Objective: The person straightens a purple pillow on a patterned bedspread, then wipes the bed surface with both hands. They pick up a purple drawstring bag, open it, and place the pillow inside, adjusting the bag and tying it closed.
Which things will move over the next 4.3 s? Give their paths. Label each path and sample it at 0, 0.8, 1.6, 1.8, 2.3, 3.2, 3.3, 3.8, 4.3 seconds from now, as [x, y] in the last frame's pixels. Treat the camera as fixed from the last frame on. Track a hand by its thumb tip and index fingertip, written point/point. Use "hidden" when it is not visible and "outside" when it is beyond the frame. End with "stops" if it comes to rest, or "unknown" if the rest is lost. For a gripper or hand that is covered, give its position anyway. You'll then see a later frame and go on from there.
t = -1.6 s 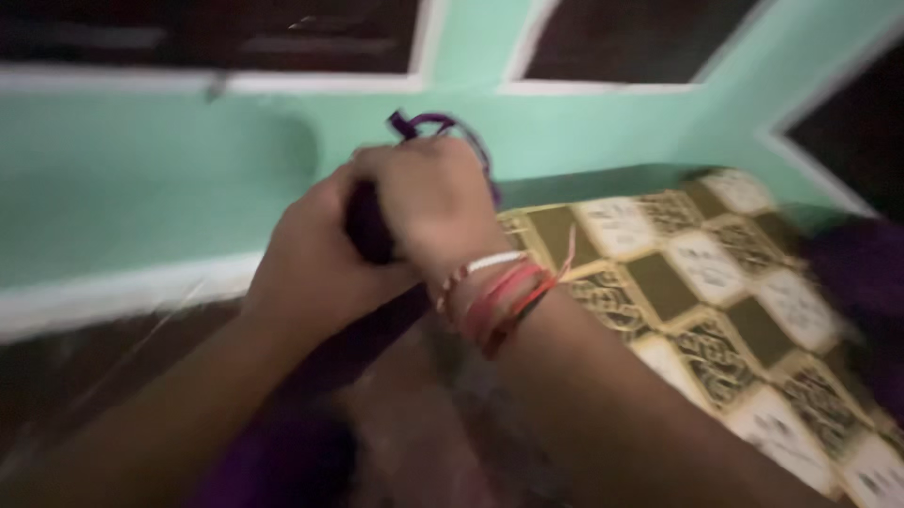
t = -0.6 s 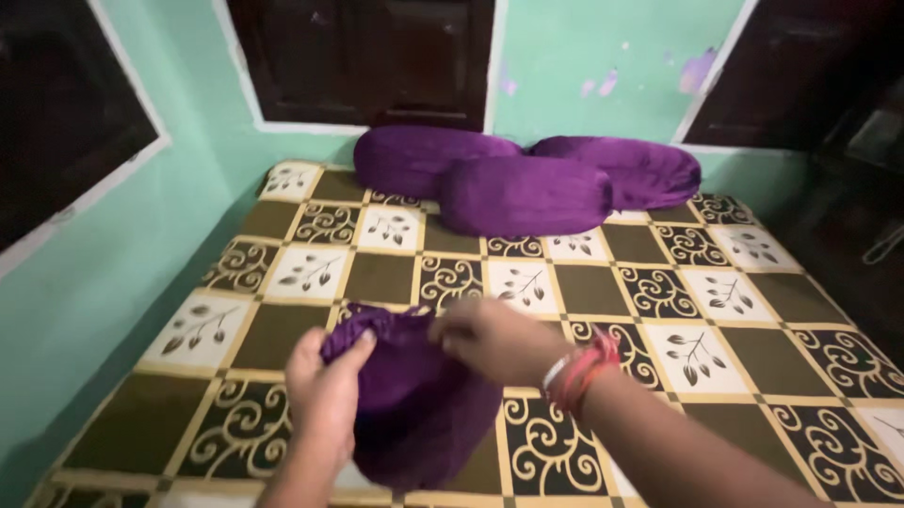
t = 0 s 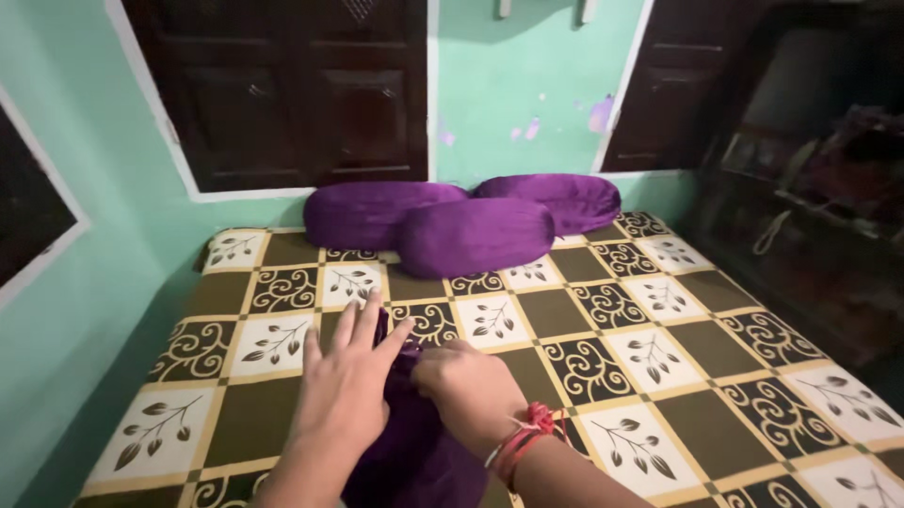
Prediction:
purple satin bolster pillow: [412, 452] [448, 400] [470, 372] [488, 361] [474, 375] [472, 384] [468, 382] [452, 355] [443, 338]
left hand: [375, 383]/[404, 319] [414, 293]/[402, 308] [419, 279]/[434, 294] [443, 288]/[460, 305] [437, 275]/[437, 287] [436, 277]/[432, 299] [441, 276]/[433, 300] [429, 285]/[417, 293] [441, 313]/[434, 314]
right hand: [437, 386]/[428, 383] [475, 359]/[464, 348] [478, 303]/[465, 304] [464, 258]/[453, 252] [454, 277]/[447, 285] [441, 294]/[437, 298] [439, 295]/[436, 300] [445, 298]/[443, 298] [443, 314]/[442, 311]

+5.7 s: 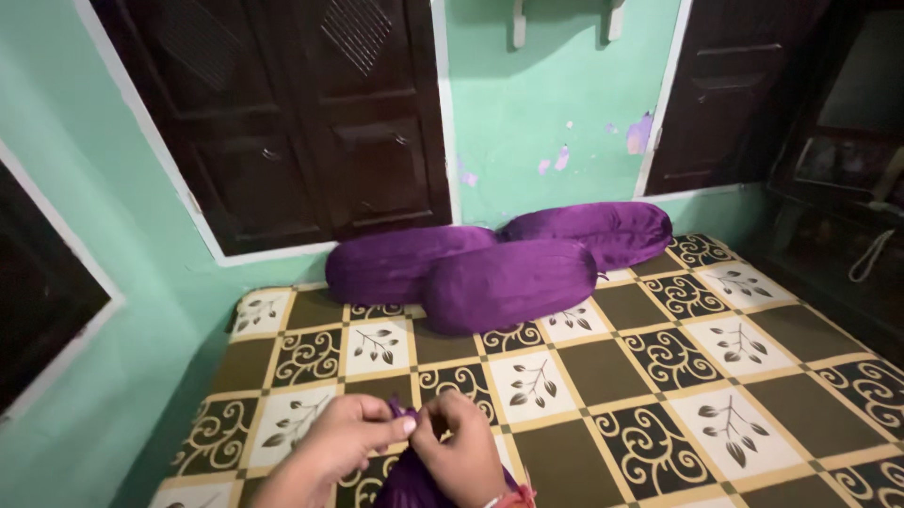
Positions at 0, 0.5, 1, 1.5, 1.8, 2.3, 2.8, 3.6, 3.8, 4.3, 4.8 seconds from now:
purple satin bolster pillow: [410, 483] outside outside outside outside [451, 461] [608, 495] [598, 463] [602, 463] [595, 425] [595, 425]
left hand: [412, 419]/[399, 433] [401, 407]/[403, 422] [353, 396]/[361, 403] [346, 425]/[352, 440] outside/[344, 470] [439, 466]/[388, 419] [555, 361]/[547, 372] [572, 467]/[548, 437] outside/[535, 494] outside outside
right hand: [420, 417]/[427, 417] [415, 418]/[425, 417] [407, 400]/[423, 411] [426, 381]/[435, 392] [435, 357]/[431, 365] [543, 402]/[525, 423] [657, 365]/[654, 395] [585, 467]/[580, 429] outside/[551, 482] outside outside

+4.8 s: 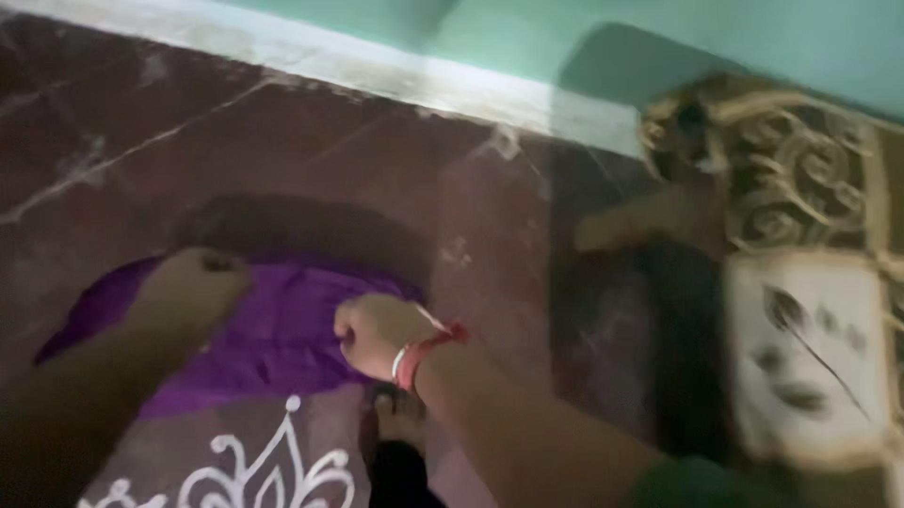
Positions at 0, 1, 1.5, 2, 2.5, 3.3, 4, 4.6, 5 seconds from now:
purple satin bolster pillow: [261, 336] [317, 341] [452, 272] outside outside outside outside outside outside
left hand: [252, 267]/[243, 264] [225, 312]/[218, 423] [392, 140]/[299, 181] outside outside outside unknown
right hand: [347, 330]/[342, 317] [310, 260]/[344, 238] [564, 197]/[537, 236] outside outside outside outside unknown

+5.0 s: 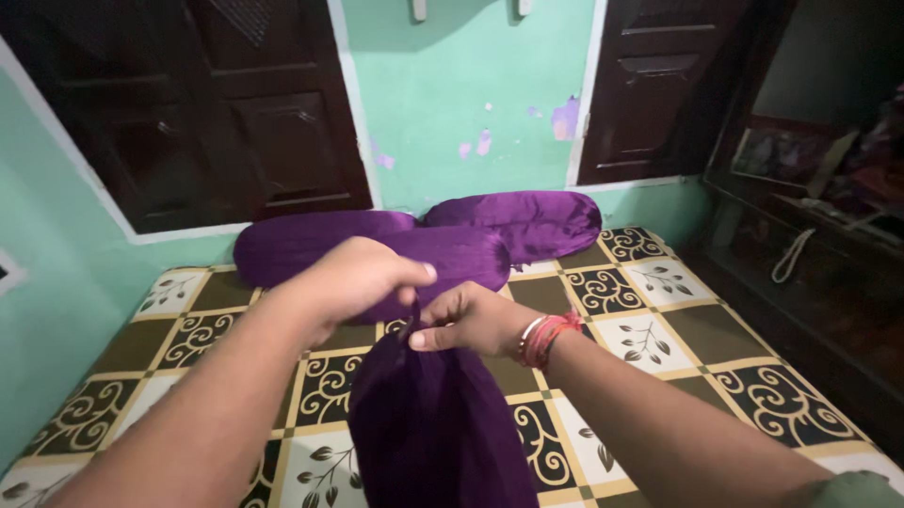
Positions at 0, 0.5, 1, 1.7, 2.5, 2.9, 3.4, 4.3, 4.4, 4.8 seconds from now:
purple satin bolster pillow: [435, 423] [435, 429] [451, 428] [448, 441] [455, 459] [433, 464] [445, 470] [433, 481] [436, 481] [441, 466]
left hand: [423, 268]/[403, 302] [419, 332]/[395, 324] [399, 314]/[411, 315] [452, 316]/[434, 322] [456, 315]/[443, 328] [357, 284]/[358, 312] [397, 303]/[383, 323] [349, 350]/[355, 350] [355, 354]/[361, 355] [377, 379]/[338, 361]
right hand: [417, 349]/[421, 348] [421, 309]/[424, 321] [427, 303]/[435, 308] [473, 302]/[460, 275] [447, 290]/[446, 274] [451, 274]/[466, 300] [433, 270]/[476, 289] [414, 389]/[418, 372] [420, 389]/[425, 369] [447, 372]/[449, 369]

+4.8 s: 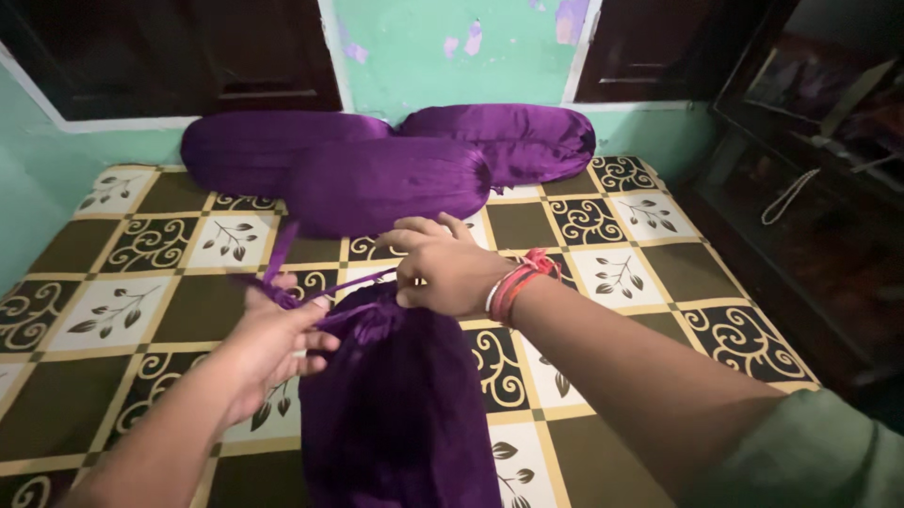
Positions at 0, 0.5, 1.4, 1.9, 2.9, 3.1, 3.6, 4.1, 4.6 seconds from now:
purple satin bolster pillow: [395, 402] [401, 408] [400, 418] [391, 431] [427, 471] [433, 483] [423, 480] [418, 469] [409, 483]
left hand: [329, 308]/[287, 285] [356, 322]/[348, 315] [362, 291]/[375, 312] [282, 286]/[308, 282] [396, 345]/[400, 334] [389, 348]/[398, 341] [396, 361]/[393, 357] [396, 351]/[401, 345] [409, 348]/[401, 341]
right hand: [406, 305]/[409, 302] [392, 296]/[400, 296] [386, 260]/[395, 266] [342, 290]/[352, 297] [419, 370]/[421, 344] [423, 355]/[425, 352] [401, 341]/[404, 342] [406, 345]/[413, 348] [422, 338]/[429, 347]

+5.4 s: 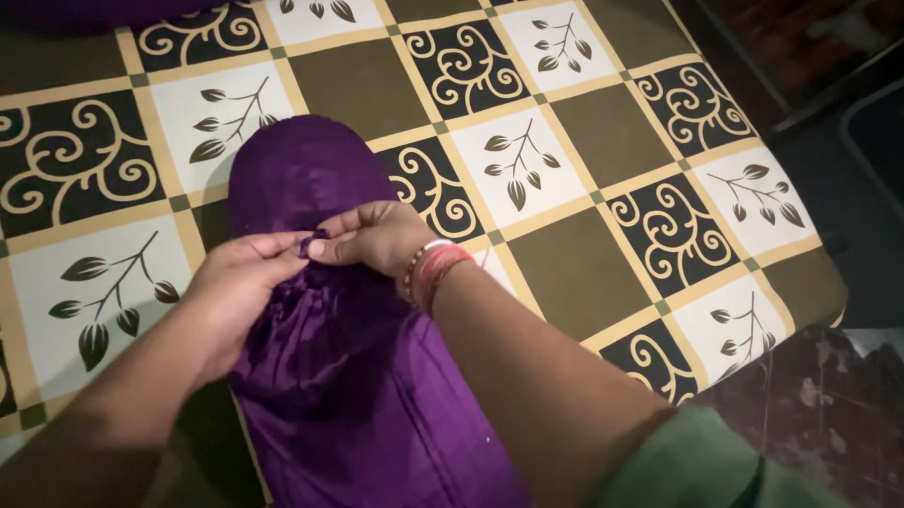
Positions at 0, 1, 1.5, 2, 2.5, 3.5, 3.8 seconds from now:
purple satin bolster pillow: [364, 402] [366, 391] [352, 374] [357, 373] [400, 388] [348, 369] [382, 420]
left hand: [302, 250]/[321, 246] [297, 248]/[302, 245] [307, 268]/[314, 252] [306, 262]/[304, 256] [344, 244]/[329, 242] [228, 311]/[182, 303] [225, 317]/[177, 289]
right hand: [320, 247]/[325, 231] [328, 248]/[337, 228] [331, 252]/[323, 240] [326, 248]/[316, 249] [329, 249]/[339, 245] [359, 172]/[406, 202] [259, 262]/[292, 217]

